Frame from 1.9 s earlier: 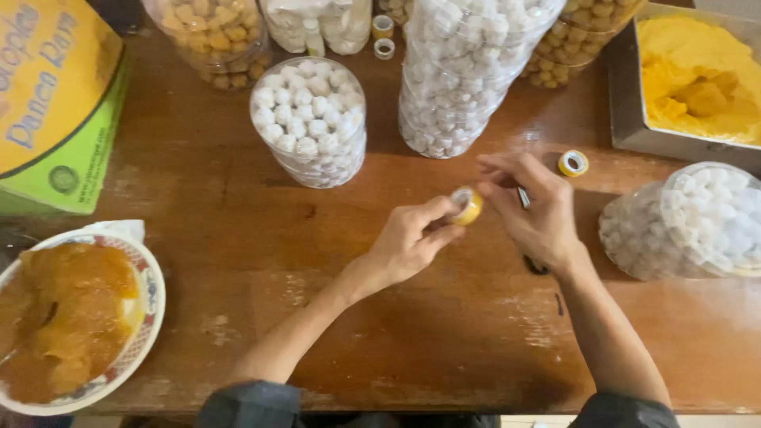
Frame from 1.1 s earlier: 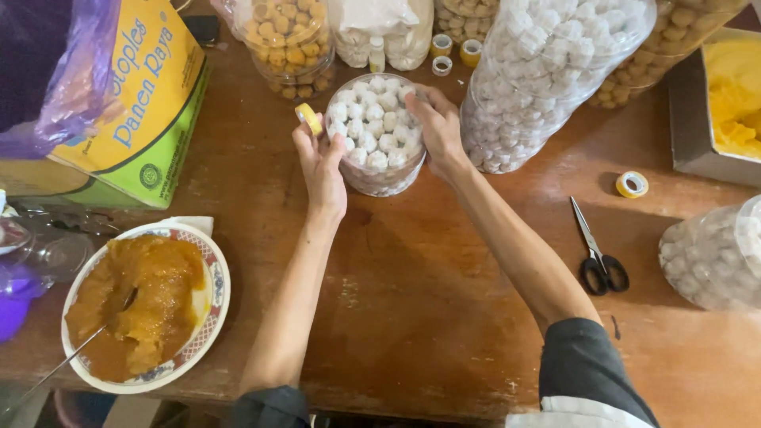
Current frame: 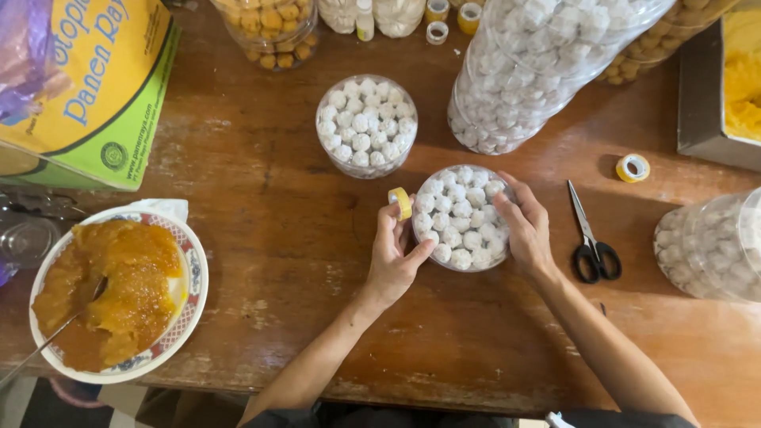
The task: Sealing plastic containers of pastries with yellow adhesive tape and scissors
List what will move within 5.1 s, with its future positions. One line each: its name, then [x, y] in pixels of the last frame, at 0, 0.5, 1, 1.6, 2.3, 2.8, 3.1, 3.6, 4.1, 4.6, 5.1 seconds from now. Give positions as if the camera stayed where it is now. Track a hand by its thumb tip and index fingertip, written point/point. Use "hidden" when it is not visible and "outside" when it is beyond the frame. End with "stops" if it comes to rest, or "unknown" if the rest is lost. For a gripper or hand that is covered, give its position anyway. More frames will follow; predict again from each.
yellow tape roll: [400, 203] [380, 197] [378, 194] [406, 220] [430, 232] [441, 260] [441, 254] [431, 249] stops
left hand: [437, 242]/[409, 210] [380, 216]/[395, 195] [387, 217]/[387, 188] [423, 236]/[415, 228] [434, 249]/[433, 247] [457, 279]/[446, 270] [450, 274]/[447, 264] [440, 269]/[437, 260] [444, 271]/[440, 264] [447, 274]/[446, 264] [441, 271]/[442, 259]
right hand: [495, 194]/[498, 171] [388, 233]/[391, 184] [457, 222]/[451, 215] [412, 233]/[409, 209] [444, 242]/[444, 222] [453, 272]/[454, 269] [451, 267]/[449, 235] [441, 261]/[444, 241] [447, 262]/[456, 258] [448, 265]/[458, 260] [456, 250]/[450, 229]

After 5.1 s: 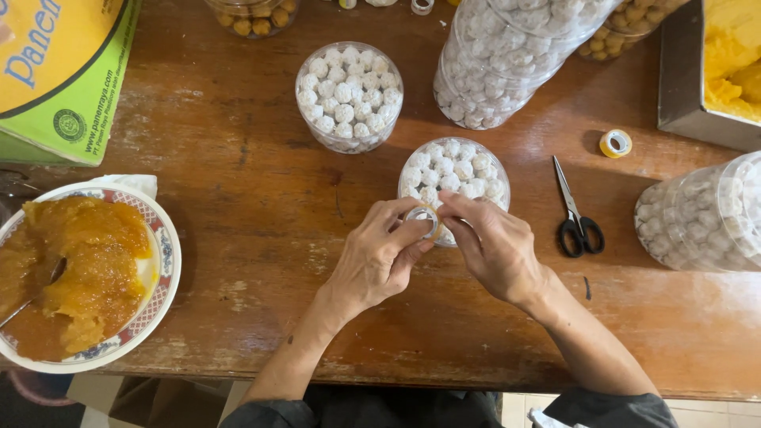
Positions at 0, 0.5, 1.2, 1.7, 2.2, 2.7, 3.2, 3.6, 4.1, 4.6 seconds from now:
yellow tape roll: [422, 222] [421, 224] [421, 218] [424, 218] [427, 219] [425, 215] [422, 218] [413, 231] [405, 242] [409, 243]
left hand: [432, 241]/[433, 229] [432, 239]/[425, 230] [429, 231]/[423, 229] [433, 233]/[426, 225] [437, 232]/[429, 228] [437, 232]/[425, 227] [435, 236]/[425, 228] [429, 252]/[406, 231] [424, 250]/[410, 236] [430, 245]/[438, 213]
right hand: [447, 219]/[441, 197] [451, 221]/[420, 209] [440, 220]/[438, 207] [442, 213]/[442, 197] [457, 218]/[433, 200] [452, 218]/[443, 193] [444, 213]/[444, 212] [453, 256]/[450, 259] [471, 261]/[470, 264] [475, 252]/[477, 252]

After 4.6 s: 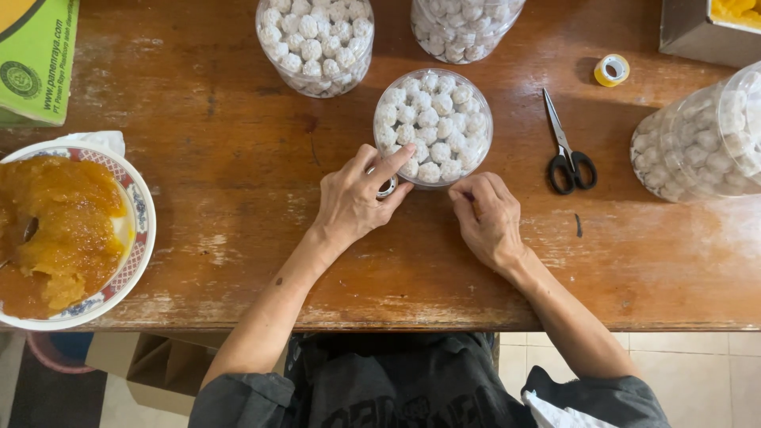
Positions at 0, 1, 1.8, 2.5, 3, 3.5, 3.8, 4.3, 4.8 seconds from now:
yellow tape roll: [384, 183] [382, 184] [408, 192] [352, 113] [378, 162] [427, 190] [364, 136] [377, 95] [402, 85]
round clear container of white pastries: [433, 128] [432, 129] [444, 130] [438, 130] [441, 150] [468, 134] [470, 135] [468, 130] [467, 130]
left hand: [408, 185]/[412, 148] [410, 182]/[411, 149] [425, 214]/[401, 198] [371, 130]/[348, 118] [389, 169]/[374, 167] [426, 209]/[417, 191] [375, 154]/[359, 144] [393, 114]/[374, 101] [418, 105]/[398, 90]
right hand: [455, 191]/[458, 190] [447, 180]/[457, 149] [400, 94]/[409, 63] [395, 94]/[407, 64] [392, 135]/[392, 98] [482, 72]/[496, 34] [477, 78]/[493, 42] [474, 78]/[491, 40] [471, 77]/[484, 44]

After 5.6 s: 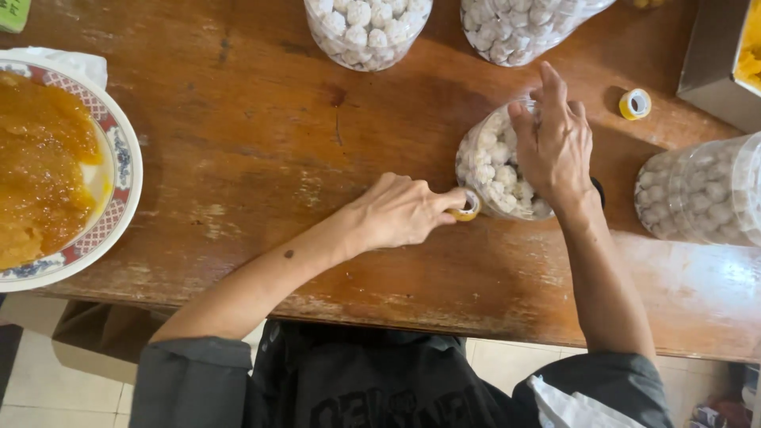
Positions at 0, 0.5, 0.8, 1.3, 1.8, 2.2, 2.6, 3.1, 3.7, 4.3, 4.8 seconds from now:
yellow tape roll: [465, 204] [440, 104] [455, 101] [448, 172] [431, 145] [439, 108] [455, 100] [465, 198] [428, 106] [449, 87] [460, 86]
round clear container of white pastries: [515, 159] [509, 160] [510, 159] [512, 179] [510, 156] [507, 153] [508, 151] [511, 147] [511, 147] [510, 143] [510, 141]
left hand: [451, 217]/[454, 202] [449, 127]/[433, 110] [464, 126]/[447, 103] [455, 197]/[443, 185] [435, 162]/[424, 148] [453, 133]/[435, 111] [470, 128]/[448, 104] [464, 222]/[455, 202] [442, 130]/[424, 109] [463, 113]/[443, 89] [476, 114]/[459, 86]
right hand: [514, 104]/[545, 66] [512, 110]/[533, 70] [509, 106]/[531, 72] [481, 128]/[484, 82] [503, 102]/[523, 65] [504, 98]/[520, 66] [505, 96]/[518, 62] [512, 80]/[525, 48] [501, 96]/[516, 62] [502, 95]/[517, 60] [504, 91]/[516, 55]

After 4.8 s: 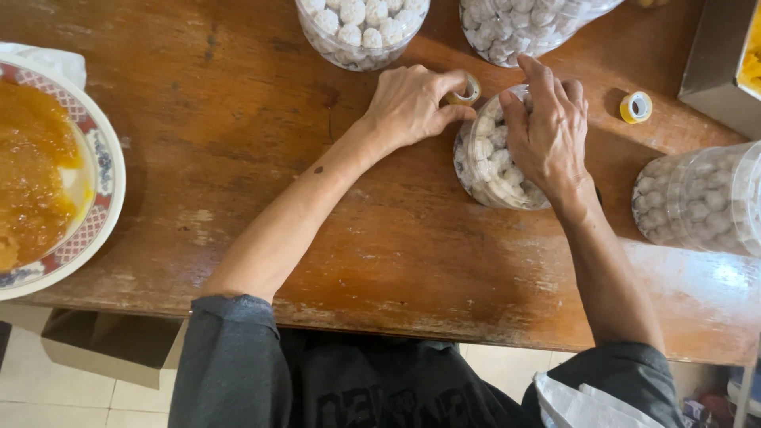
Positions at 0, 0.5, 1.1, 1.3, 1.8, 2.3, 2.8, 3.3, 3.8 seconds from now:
yellow tape roll: [463, 89] [455, 167] [463, 106] [463, 106] [468, 108] [455, 93] [450, 73] [445, 76] [453, 77]
round clear container of white pastries: [512, 147] [518, 153] [518, 150] [526, 151] [528, 154] [494, 159] stops
black-handled scissors: [602, 196] [602, 196] [602, 196] [602, 196] [602, 196] [602, 196] [590, 177] [609, 176] [548, 153]
left hand: [478, 120]/[461, 88] [438, 177]/[447, 161] [476, 137]/[453, 106] [477, 138]/[467, 107] [499, 143]/[469, 113] [471, 152]/[458, 99] [472, 142]/[457, 68] [449, 114]/[465, 72] [444, 125]/[466, 80]
right hand: [508, 96]/[521, 59] [510, 96]/[529, 57] [506, 96]/[525, 56] [511, 95]/[529, 57] [596, 178]/[606, 161] [525, 177]/[550, 145] [583, 201]/[594, 174] [612, 208]/[618, 158] [540, 187]/[535, 148]

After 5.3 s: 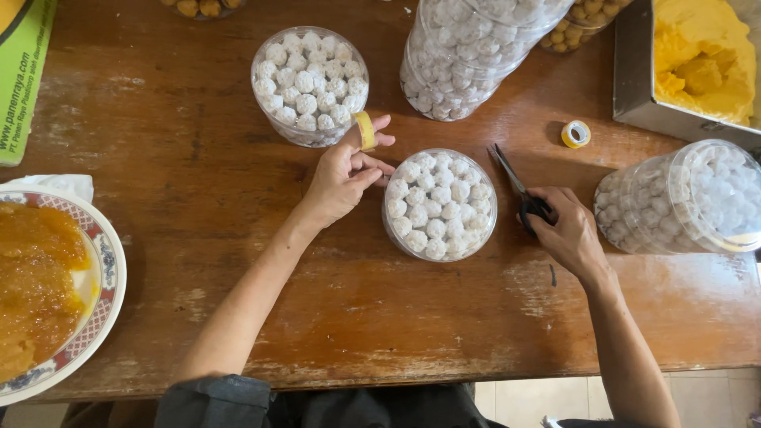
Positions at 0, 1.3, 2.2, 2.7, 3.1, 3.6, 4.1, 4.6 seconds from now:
yellow tape roll: [364, 131] [355, 142] [365, 146] [380, 134] [391, 153] [556, 138] outside outside
round clear container of white pastries: [440, 206] [440, 206] [435, 205] [439, 206] [444, 208] [603, 223] outside outside
left hand: [377, 173]/[386, 121] [386, 183]/[379, 138] [392, 170]/[387, 139] [397, 154]/[401, 131] [409, 169]/[408, 145] [591, 194]/[600, 142] outside outside
right hand: [530, 218]/[530, 191] [476, 189]/[481, 157] [442, 178]/[443, 150] [452, 179]/[456, 147] [474, 198]/[476, 170] [652, 214]/[677, 185] outside outside

